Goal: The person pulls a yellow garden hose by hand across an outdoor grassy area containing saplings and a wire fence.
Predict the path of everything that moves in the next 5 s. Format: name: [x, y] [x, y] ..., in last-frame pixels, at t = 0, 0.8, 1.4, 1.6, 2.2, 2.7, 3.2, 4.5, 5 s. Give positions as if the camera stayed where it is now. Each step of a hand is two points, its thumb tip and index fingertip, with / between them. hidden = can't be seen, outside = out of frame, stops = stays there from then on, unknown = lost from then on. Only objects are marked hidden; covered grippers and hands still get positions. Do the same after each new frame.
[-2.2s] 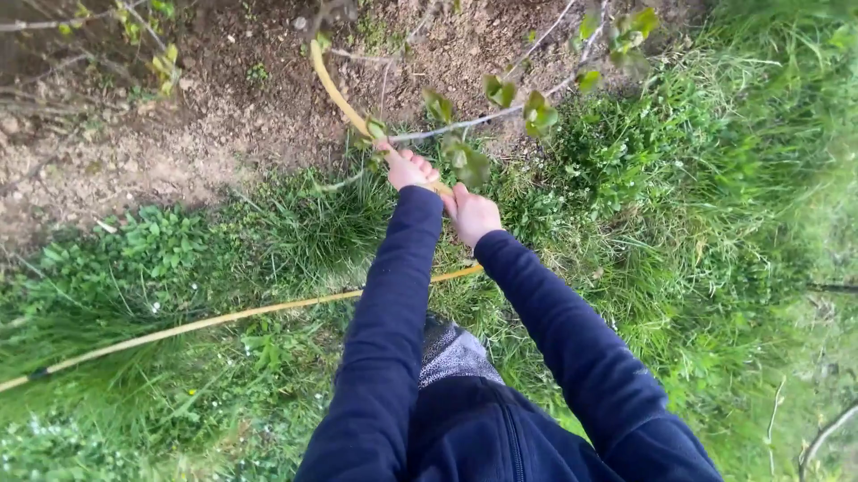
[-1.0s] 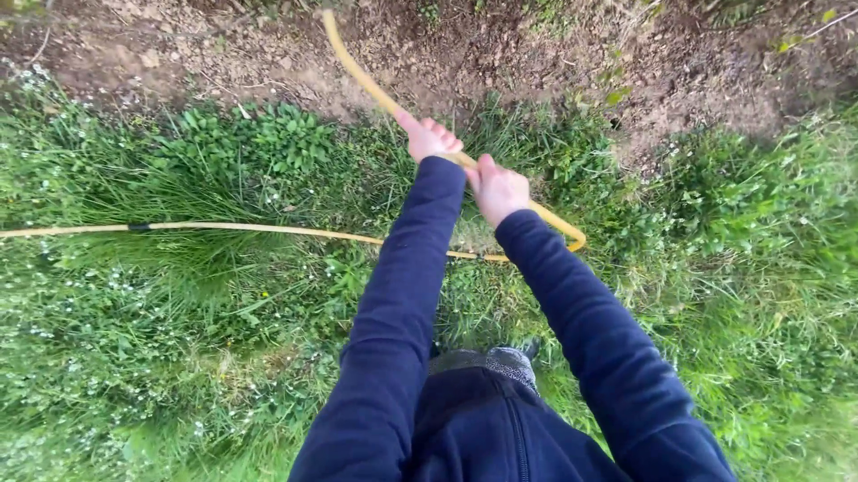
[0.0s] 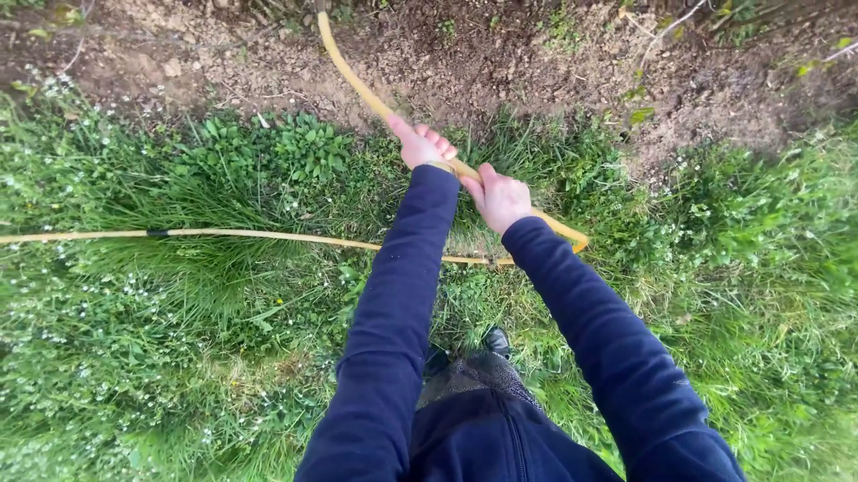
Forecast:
yellow garden hose: [463, 169] [433, 160] [433, 140] [411, 134] [293, 106] [382, 130] [466, 207] [510, 397] [523, 401]
left hand: [387, 115]/[419, 139] [343, 110]/[377, 133] [348, 78]/[380, 103] [325, 77]/[357, 100] [186, 48]/[228, 76] [342, 54]/[362, 82] [468, 132]/[468, 163] [540, 372]/[544, 403] [592, 400]/[591, 395]
right hand: [463, 181]/[482, 182] [441, 175]/[455, 170] [436, 157]/[451, 155] [417, 151]/[434, 146] [301, 122]/[326, 118] [375, 139]/[395, 153] [459, 213]/[464, 233] [512, 389]/[510, 386] [517, 400]/[515, 395]

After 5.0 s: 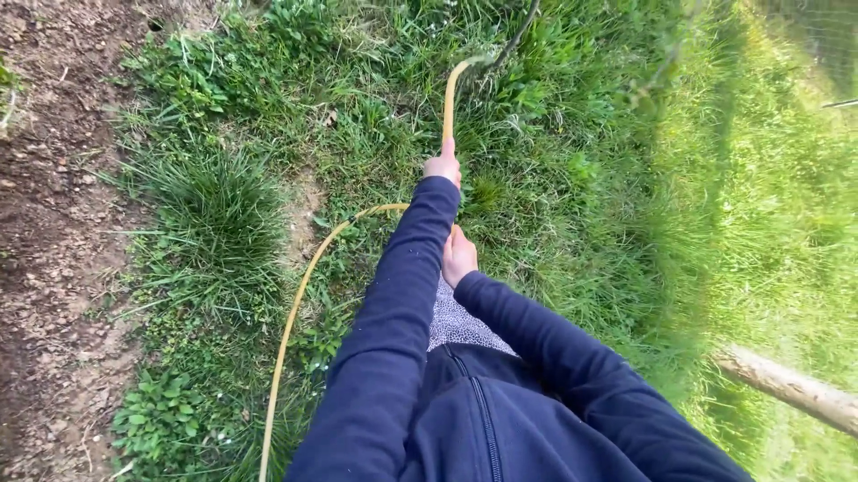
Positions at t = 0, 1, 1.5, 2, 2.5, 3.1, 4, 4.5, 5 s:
yellow garden hose: [453, 225] [472, 210] [467, 214] [464, 212] [460, 219] [456, 231] [458, 201] [460, 204] [366, 219]
left hand: [457, 153]/[454, 148] [480, 158]/[468, 143] [459, 168]/[471, 143] [473, 163]/[463, 151] [469, 152]/[459, 166] [446, 151]/[457, 180] [465, 172]/[461, 150] [458, 112]/[453, 125] [294, 194]/[324, 189]
right hand: [449, 236]/[445, 234] [471, 221]/[470, 222] [470, 222]/[466, 225] [468, 220]/[464, 227] [461, 228]/[462, 235] [457, 241]/[453, 239] [462, 211]/[456, 212] [453, 209]/[450, 205] [371, 237]/[380, 223]

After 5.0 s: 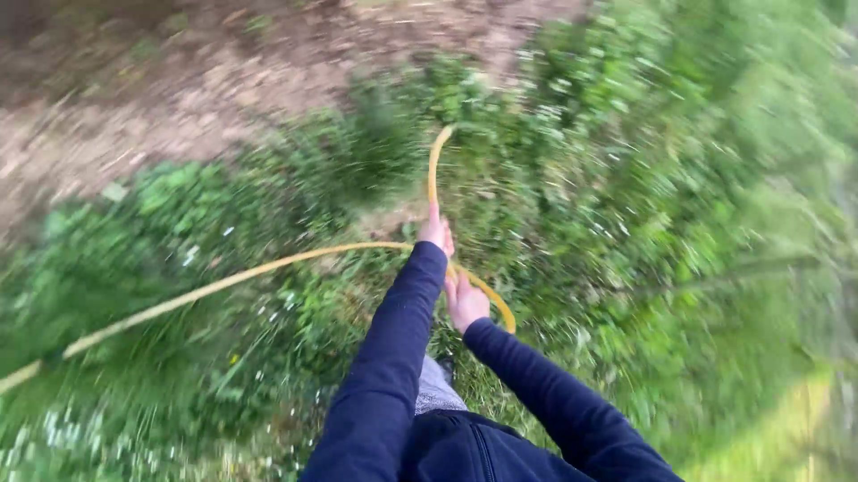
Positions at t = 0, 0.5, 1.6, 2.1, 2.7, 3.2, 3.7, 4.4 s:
yellow garden hose: [452, 268] [276, 224] [272, 340] [263, 385] [207, 402] [138, 470] outside outside
left hand: [436, 204]/[452, 224] [161, 191]/[207, 212] [173, 391]/[214, 373] [171, 458]/[209, 436] [83, 470]/[134, 450] outside outside outside
right hand: [445, 279]/[456, 281] [283, 236]/[308, 227] [287, 339]/[298, 317] [280, 381]/[290, 354] [227, 398]/[244, 369] [159, 464]/[184, 427] outside outside

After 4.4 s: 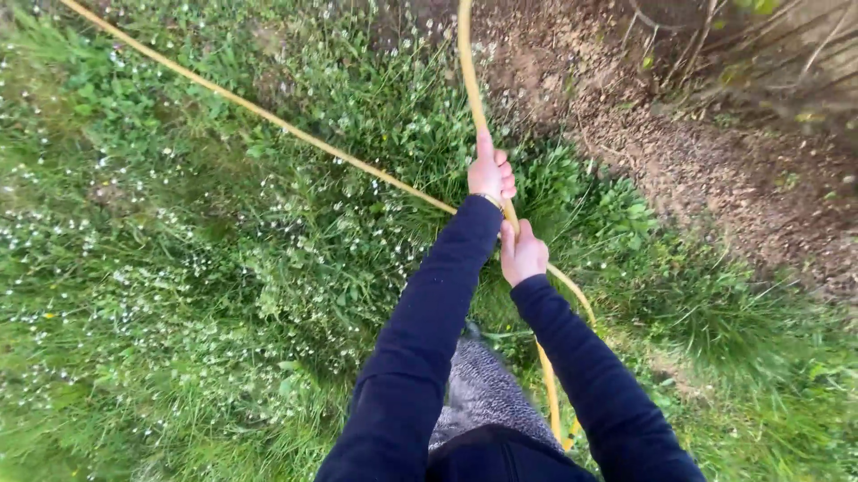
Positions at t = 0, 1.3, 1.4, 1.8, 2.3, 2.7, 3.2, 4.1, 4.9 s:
yellow garden hose: [509, 214] [578, 107] [565, 98] [487, 71] [336, 58] [238, 51] outside outside outside
left hand: [480, 125]/[492, 164] outside/[588, 37] outside/[568, 27] outside outside outside outside outside outside
right hand: [504, 222]/[512, 235] [569, 123]/[570, 142] [556, 113]/[558, 134] [479, 86]/[492, 109] [335, 79]/[360, 99] [243, 75]/[275, 93] outside/[279, 11] outside outside

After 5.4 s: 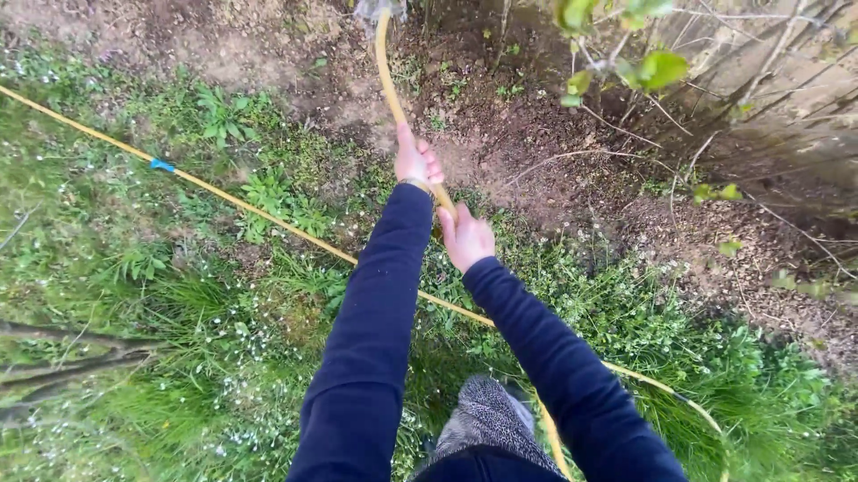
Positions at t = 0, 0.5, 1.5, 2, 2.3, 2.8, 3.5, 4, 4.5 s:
yellow garden hose: [442, 198] [434, 154] [477, 214] [412, 264] [365, 314] [305, 398] [304, 411] stops
left hand: [399, 113]/[418, 150] [389, 81]/[409, 108] [459, 143]/[468, 170] [368, 213]/[384, 229] [298, 291]/[323, 300] [231, 419]/[260, 413] [228, 432]/[258, 420] [224, 437]/[256, 426] [229, 432]/[261, 424]
right hand: [437, 209]/[448, 221] [432, 164]/[445, 175] [473, 220]/[478, 237] [411, 272]/[425, 281] [366, 323]/[386, 318] [304, 406]/[327, 391] [303, 425]/[327, 406] stops

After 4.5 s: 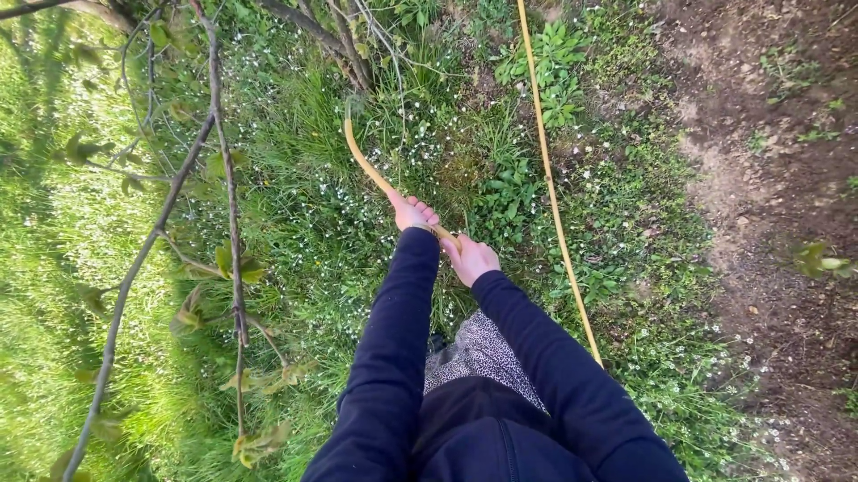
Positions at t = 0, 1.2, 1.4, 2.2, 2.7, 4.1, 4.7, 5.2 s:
yellow garden hose: [444, 234] [450, 233] [451, 234] [450, 235] [449, 235] [619, 237] [682, 152] [741, 40]
left hand: [388, 188]/[409, 207] [396, 191]/[417, 206] [397, 191]/[418, 204] [396, 191]/[416, 206] [396, 191]/[414, 207] [684, 163]/[658, 192] [743, 67]/[726, 99] outside
right hand: [440, 241]/[456, 253] [448, 239]/[462, 251] [448, 240]/[462, 251] [447, 240]/[462, 251] [445, 240]/[459, 252] [605, 243]/[593, 252] [664, 164]/[647, 177] [722, 61]/[701, 78]

